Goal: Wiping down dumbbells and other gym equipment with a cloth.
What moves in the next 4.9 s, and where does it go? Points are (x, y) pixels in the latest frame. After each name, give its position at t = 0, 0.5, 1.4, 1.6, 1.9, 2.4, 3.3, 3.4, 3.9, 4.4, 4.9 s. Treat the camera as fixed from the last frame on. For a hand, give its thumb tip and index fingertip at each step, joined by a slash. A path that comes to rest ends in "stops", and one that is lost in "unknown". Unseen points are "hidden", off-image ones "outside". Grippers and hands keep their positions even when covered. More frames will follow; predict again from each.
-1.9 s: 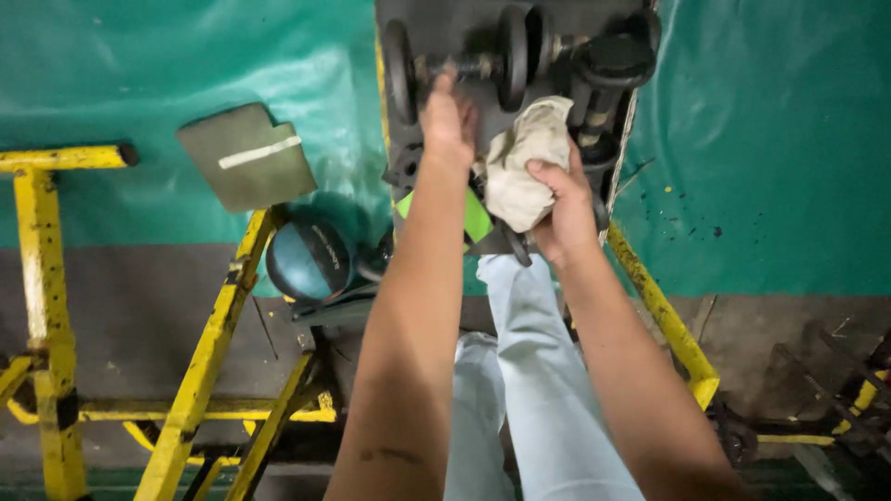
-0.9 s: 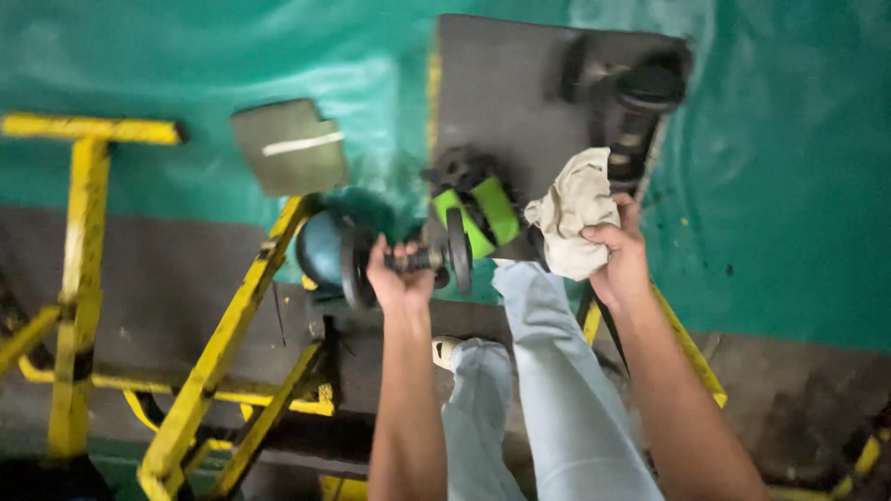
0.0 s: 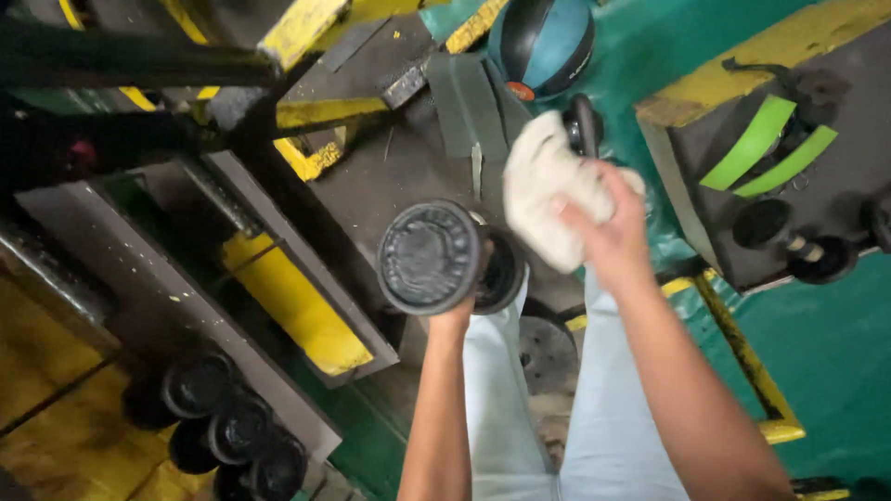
off-white cleaning cloth: (550, 192) (453, 201) (523, 193) (454, 203) (492, 171) (518, 203) (438, 203) (413, 199) (457, 196) (379, 257) (380, 311)
large black plate dumbbell: (452, 262) (456, 269) (419, 261) (406, 277) (411, 273) (416, 280) (388, 278) (380, 283) (376, 300) (363, 329) (338, 380)
left hand: (480, 252)/(455, 233) (484, 280)/(472, 250) (444, 247)/(431, 244) (433, 252)/(418, 251) (425, 260)/(409, 263) (379, 263)/(384, 287) (365, 271)/(365, 278) (357, 271)/(359, 285) (360, 286)/(362, 299) (331, 318)/(330, 337) (307, 383)/(306, 382)
right hand: (557, 212)/(573, 173) (483, 256)/(461, 215) (548, 251)/(514, 234) (483, 268)/(467, 220) (501, 196)/(504, 163) (516, 216)/(525, 185) (462, 250)/(428, 226) (439, 265)/(408, 234) (465, 212)/(462, 192) (412, 237)/(406, 239) (397, 349)/(392, 295)

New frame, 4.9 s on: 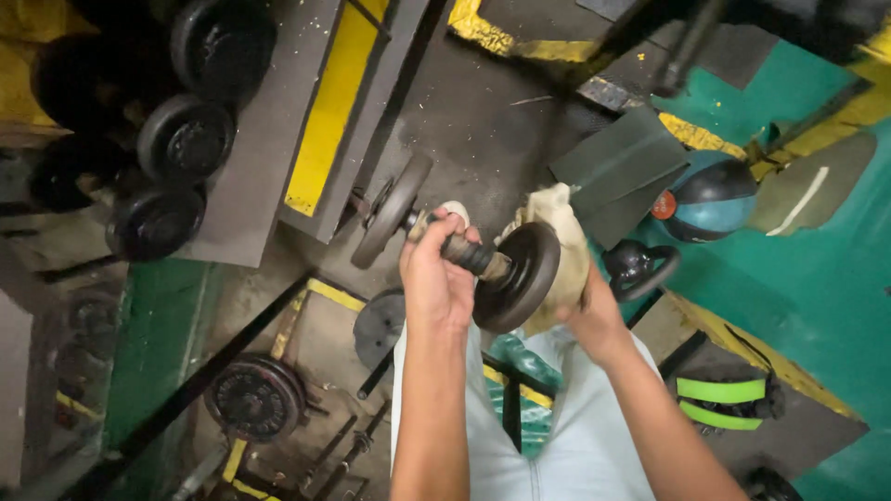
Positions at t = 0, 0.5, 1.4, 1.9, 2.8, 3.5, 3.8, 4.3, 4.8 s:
off-white cleaning cloth: (560, 244) (427, 157) outside outside outside outside outside outside (319, 21)
large black plate dumbbell: (454, 245) (361, 138) outside hidden hidden hidden hidden hidden outside
left hand: (451, 218)/(441, 215) (336, 90)/(327, 79) outside outside (157, 22)/(138, 37) (144, 12)/(127, 9) (156, 15)/(137, 12) outside outside
right hand: (563, 294)/(561, 240) (366, 207)/(429, 145) outside outside outside outside outside outside (289, 1)/outside

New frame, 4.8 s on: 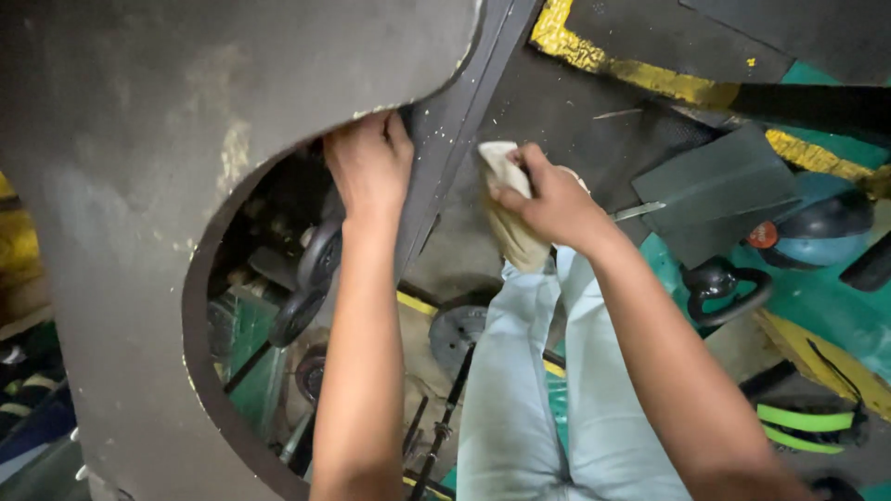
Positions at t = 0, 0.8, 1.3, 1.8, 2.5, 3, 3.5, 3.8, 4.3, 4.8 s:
off-white cleaning cloth: (512, 206) (572, 275) (656, 337) (732, 403) outside (823, 493) (817, 475) outside outside outside
large black plate dumbbell: (348, 139) outside stops
small black dumbbell with taped handle: hidden (728, 464) (728, 464) (728, 464) (728, 464) (728, 464) (771, 376) (765, 381) (792, 360) (796, 357)
left hand: (393, 120)/(389, 116) (481, 204)/(484, 175) (667, 327)/(671, 290) (762, 387)/(769, 341) outside outside (818, 440)/(845, 427) (831, 458)/(840, 430) outside outside
right hand: (493, 196)/(510, 164) (572, 261)/(586, 221) (646, 333)/(662, 301) (739, 392)/(767, 355) outside outside/(827, 487) (818, 491)/(814, 475) outside outside outside

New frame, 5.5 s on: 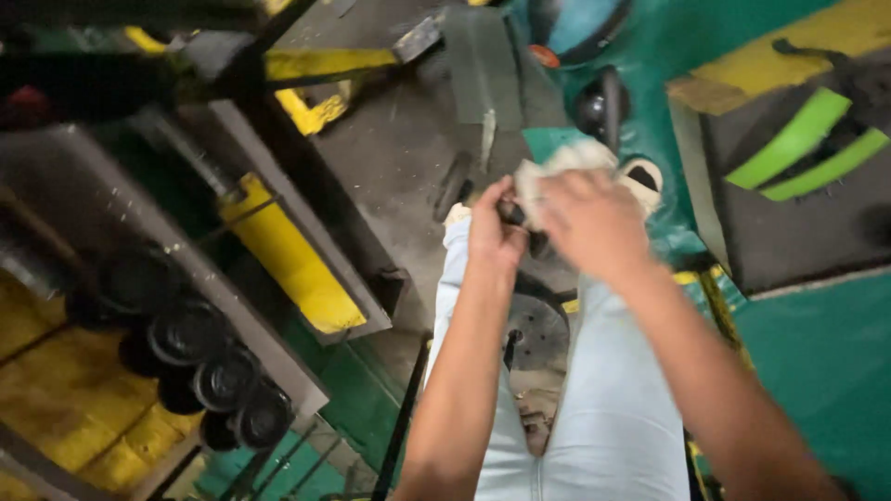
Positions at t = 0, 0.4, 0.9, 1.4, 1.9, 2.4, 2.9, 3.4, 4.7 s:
off-white cleaning cloth: (560, 174) (481, 206) (281, 277) (144, 365) (116, 367) (20, 326) outside outside (10, 275)
small black dumbbell with taped handle: (498, 206) (427, 216) (275, 278) (158, 370) (19, 337) outside outside outside outside
left hand: (506, 187)/(508, 190) (452, 198)/(450, 197) (286, 258)/(300, 247) (166, 357)/(177, 332) (38, 318)/(39, 307) outside outside outside outside
right hand: (540, 215)/(538, 188) (462, 263)/(456, 225) (313, 317)/(271, 280) (187, 394)/(148, 380) (102, 358)/(79, 288) outside outside outside outside

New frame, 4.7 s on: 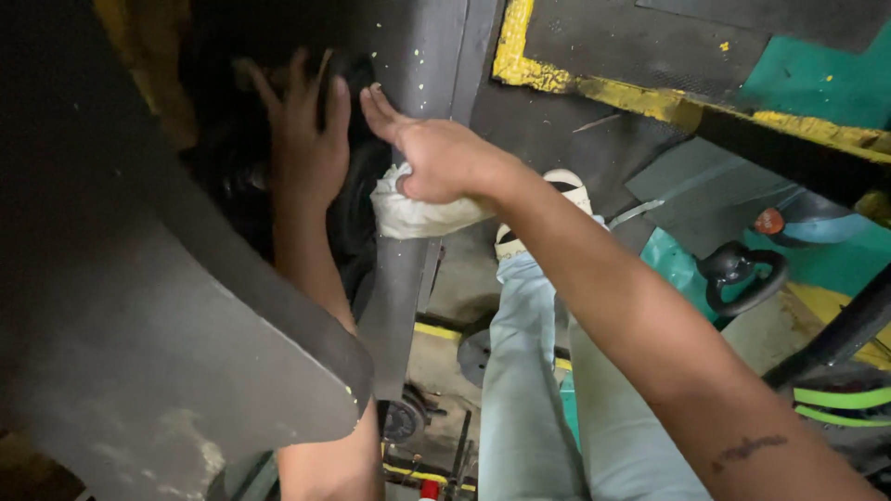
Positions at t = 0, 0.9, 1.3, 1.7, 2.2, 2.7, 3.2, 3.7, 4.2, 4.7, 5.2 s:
off-white cleaning cloth: (420, 209) (430, 212) (435, 221) (510, 252) (570, 297) (683, 456) (783, 440) (811, 390) (800, 411) (834, 466) outside
small black dumbbell with taped handle: (309, 86) (326, 75) (322, 52) outside stops
small black dumbbell with striped handle: hidden hidden hidden (796, 454) (796, 454) (796, 454) (796, 454) (846, 423) (844, 425) (887, 410) outside
left hand: (343, 87)/(326, 62) (376, 76)/(345, 45) (373, 71)/(329, 29) (452, 158)/(385, 91) (440, 260)/(406, 246) (635, 378)/(612, 339) (853, 416)/(843, 402) outside/(890, 442) outside (882, 428)/(883, 406) outside
right hand: (414, 183)/(362, 95) (421, 179)/(390, 68) (425, 197)/(412, 92) (535, 246)/(521, 202) (586, 317)/(606, 250) (727, 465)/(712, 403) (805, 452)/(804, 425) (836, 398)/(824, 411) (827, 412)/(819, 400) (851, 455)/(860, 427) outside

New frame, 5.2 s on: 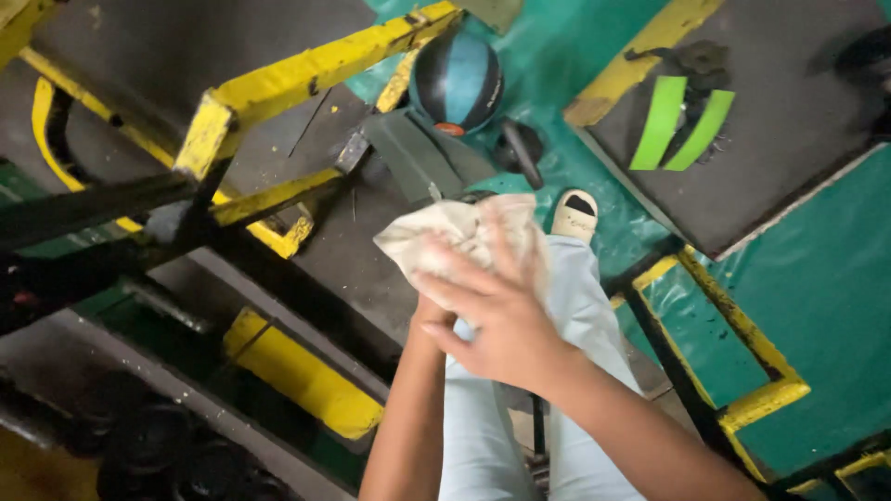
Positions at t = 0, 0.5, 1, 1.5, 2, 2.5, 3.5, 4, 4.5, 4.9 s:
off-white cleaning cloth: (457, 244) (395, 206) (396, 243) (389, 224) (492, 227) (517, 247) (403, 336) (390, 373) (336, 416) (246, 441)
small black dumbbell with striped handle: (466, 223) (393, 248) (324, 261) (385, 289) (413, 288) (444, 269) (365, 310) (374, 355) (315, 401) (225, 421)
left hand: (481, 239)/(477, 209) (423, 237)/(413, 215) (343, 235)/(316, 219) (387, 262)/(371, 257) (359, 294)/(355, 292) (417, 239)/(429, 248) (387, 322)/(381, 292) (376, 386)/(367, 346) (316, 447)/(303, 405) (219, 479)/(204, 429)
right hand: (450, 304)/(443, 268) (415, 291)/(418, 204) (394, 316)/(371, 244) (423, 273)/(417, 246) (518, 236)/(460, 236) (534, 215)/(511, 202) (402, 347)/(373, 312) (399, 328)/(402, 324) (346, 390)/(344, 376) (270, 420)/(259, 385)

